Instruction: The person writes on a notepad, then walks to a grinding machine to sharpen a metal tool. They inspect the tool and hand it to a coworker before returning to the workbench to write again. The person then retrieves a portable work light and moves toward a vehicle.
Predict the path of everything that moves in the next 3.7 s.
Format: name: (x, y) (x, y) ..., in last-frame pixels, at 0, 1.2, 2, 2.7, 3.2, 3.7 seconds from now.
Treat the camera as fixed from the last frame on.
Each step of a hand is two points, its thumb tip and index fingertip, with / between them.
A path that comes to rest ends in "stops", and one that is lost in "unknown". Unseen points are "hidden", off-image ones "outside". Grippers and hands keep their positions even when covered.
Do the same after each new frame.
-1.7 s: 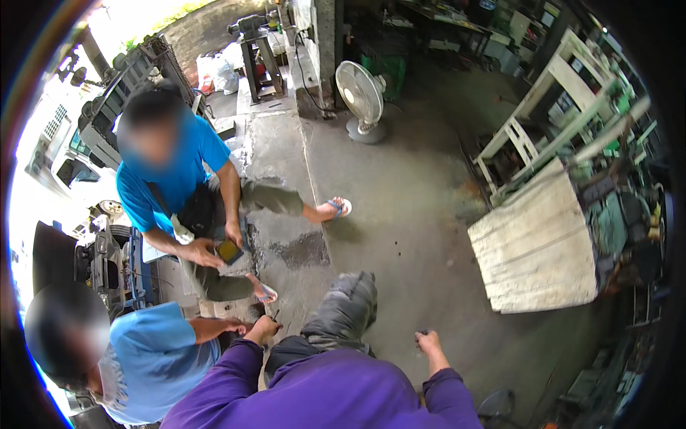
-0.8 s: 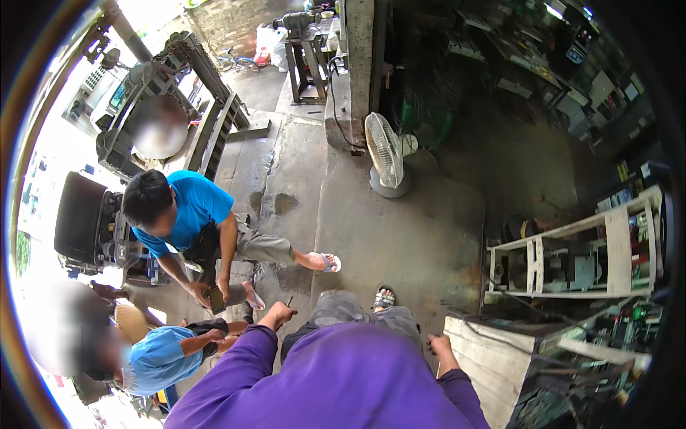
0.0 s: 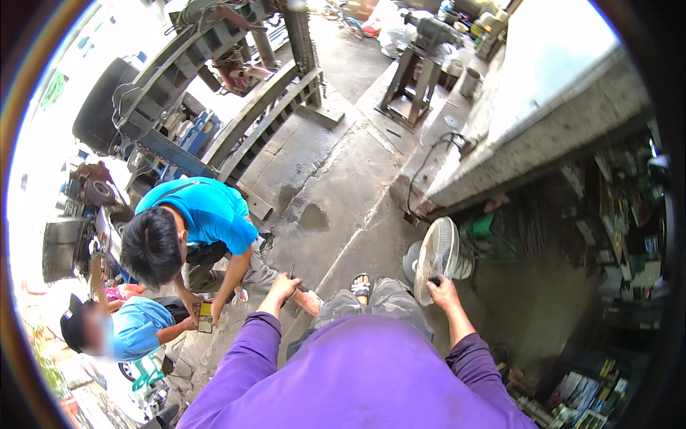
long metal bolt-like rod: (292, 273) hidden (394, 34) (396, 31) stops
small dark metal bushing: (434, 281) (390, 131) (398, 80) (404, 44) hidden hidden
left hand: (298, 280)/(290, 279) (289, 134)/(289, 135) (392, 33)/(393, 36) (392, 31)/(391, 32) stops
right hand: (428, 283)/(431, 280) (384, 131)/(387, 134) (418, 55)/(425, 51) (399, 40)/(399, 45) (398, 33)/(396, 32) (400, 33)/(398, 32)

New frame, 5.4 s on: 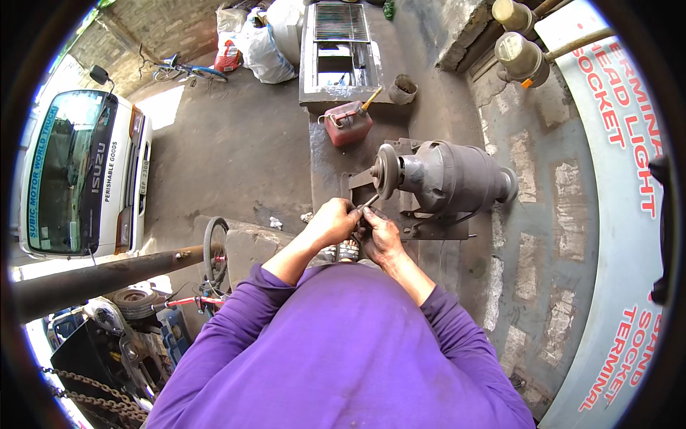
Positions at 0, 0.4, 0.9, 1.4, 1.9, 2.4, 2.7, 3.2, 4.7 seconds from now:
left hand: (361, 211)/(352, 218) (363, 211)/(351, 206) (363, 212)/(354, 214) (367, 206)/(356, 214) (360, 210)/(351, 215) (368, 207)/(358, 203) (367, 209)/(356, 209) (359, 212)/(352, 218) (362, 210)/(366, 220)

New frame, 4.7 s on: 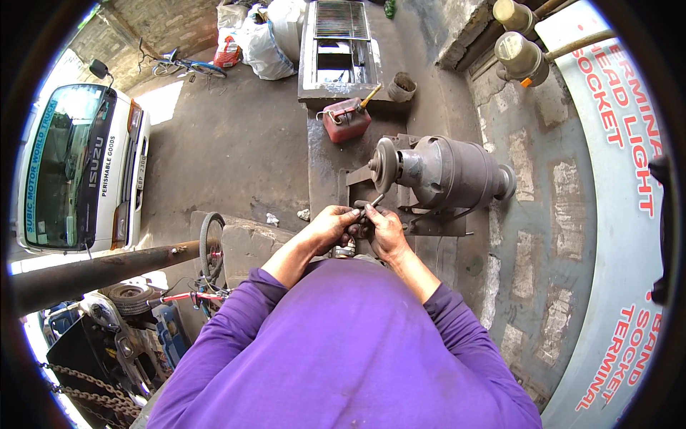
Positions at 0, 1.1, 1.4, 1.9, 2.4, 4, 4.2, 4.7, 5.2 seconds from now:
long metal bolt-like rod: (372, 204) (369, 204) (369, 206) (325, 205) (325, 222) (370, 421) (379, 420) outside outside
left hand: (360, 210)/(363, 219) (358, 211)/(361, 222) (362, 210)/(364, 220) (320, 212)/(322, 221) (320, 235)/(322, 238) (363, 423)/(368, 420) (377, 421)/(381, 417) outside outside
right hand: (369, 204)/(358, 206) (362, 205)/(359, 214) (365, 202)/(363, 212) (430, 221)/(432, 221) (363, 244)/(355, 230) (358, 419)/(354, 426) (377, 417)/(373, 419) outside outside

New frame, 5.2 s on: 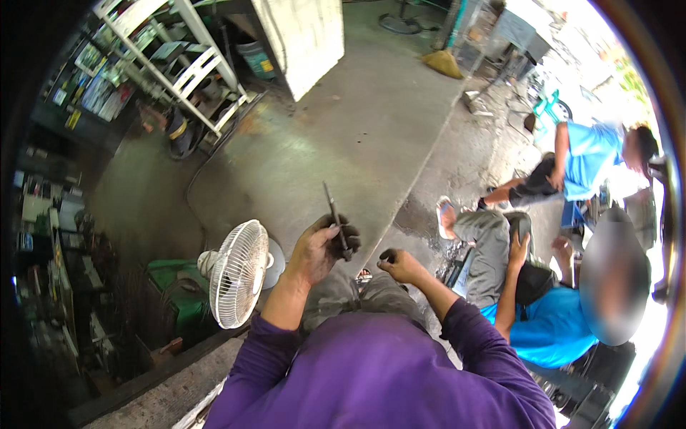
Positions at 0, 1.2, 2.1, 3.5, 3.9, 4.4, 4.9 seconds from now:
long metal bolt-like rod: (336, 218) (435, 23) hidden (549, 182) (564, 200) (569, 207) (566, 234)
small dark metal bushing: (388, 256) (419, 8) (416, 25) hidden (549, 149) (556, 185) (560, 222)
left hand: (334, 228)/(345, 223) (433, 13)/(431, 17) (425, 29)/(420, 29) (519, 110)/(515, 109) (551, 154)/(549, 154) (573, 201)/(571, 207) (568, 230)/(566, 229)
right hand: (379, 264)/(384, 258) (449, 32)/(443, 41) (472, 133)/(466, 137) (551, 182)/(547, 187) (564, 199)/(562, 202) (567, 207)/(566, 210) (563, 232)/(562, 228)

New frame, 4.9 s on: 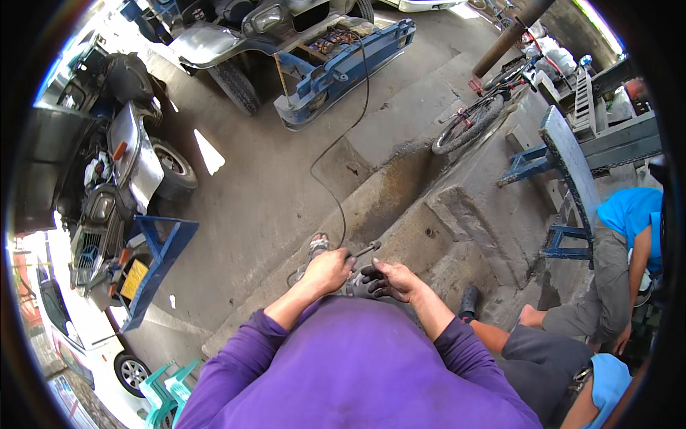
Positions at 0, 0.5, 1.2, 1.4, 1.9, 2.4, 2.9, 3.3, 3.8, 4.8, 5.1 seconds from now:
long metal bolt-like rod: (362, 252) (430, 190) (454, 113) (455, 100) (477, 64) (477, 44) (441, 22) (399, 3) outside outside hidden
small dark metal bushing: (292, 268) (305, 177) (346, 101) (358, 85) (380, 46) (396, 19) (407, 0) (400, 1) outside outside outside
left hand: (354, 263)/(345, 261) (312, 182)/(308, 180) (351, 102)/(348, 107) (363, 86)/(360, 90) (393, 29)/(390, 31) (414, 27)/(410, 30) outside/(408, 1) outside/(400, 2) outside outside outside
right hand: (374, 259)/(365, 270) (424, 188)/(420, 194) (454, 115)/(455, 115) (455, 102)/(457, 102) (476, 61)/(477, 67) (477, 43)/(479, 46) (444, 22)/(446, 24) (404, 3)/(406, 4) outside outside outside

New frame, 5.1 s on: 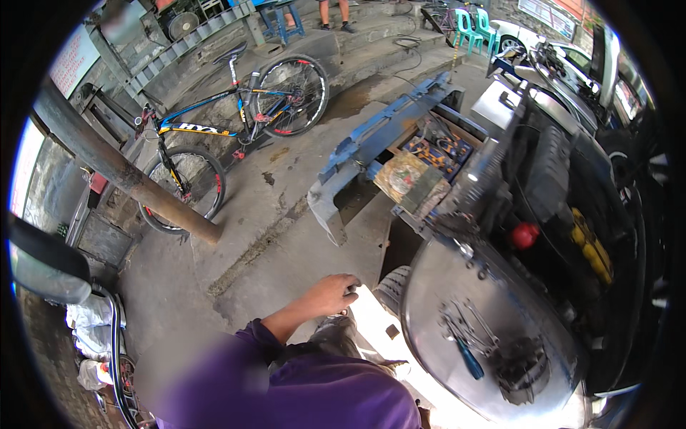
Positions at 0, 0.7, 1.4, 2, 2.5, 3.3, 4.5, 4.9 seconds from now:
long metal bolt-like rod: hidden hidden hidden (383, 131) (405, 84) (423, 49) (396, 0) outside
small dark metal bushing: (350, 290) (246, 269) (229, 197) (281, 89) hidden hidden hidden hidden
left hand: (355, 297)/(354, 286) (249, 275)/(248, 275) (233, 197)/(233, 200) (283, 89)/(282, 93) (326, 64)/(325, 68) (353, 50)/(351, 52) (357, 10)/(358, 12) outside
right hand: (410, 406)/(406, 407) (376, 345)/(376, 350) (360, 237)/(368, 247) (375, 129)/(376, 135) (385, 79)/(385, 81) (421, 48)/(423, 51) outside/(398, 0) outside

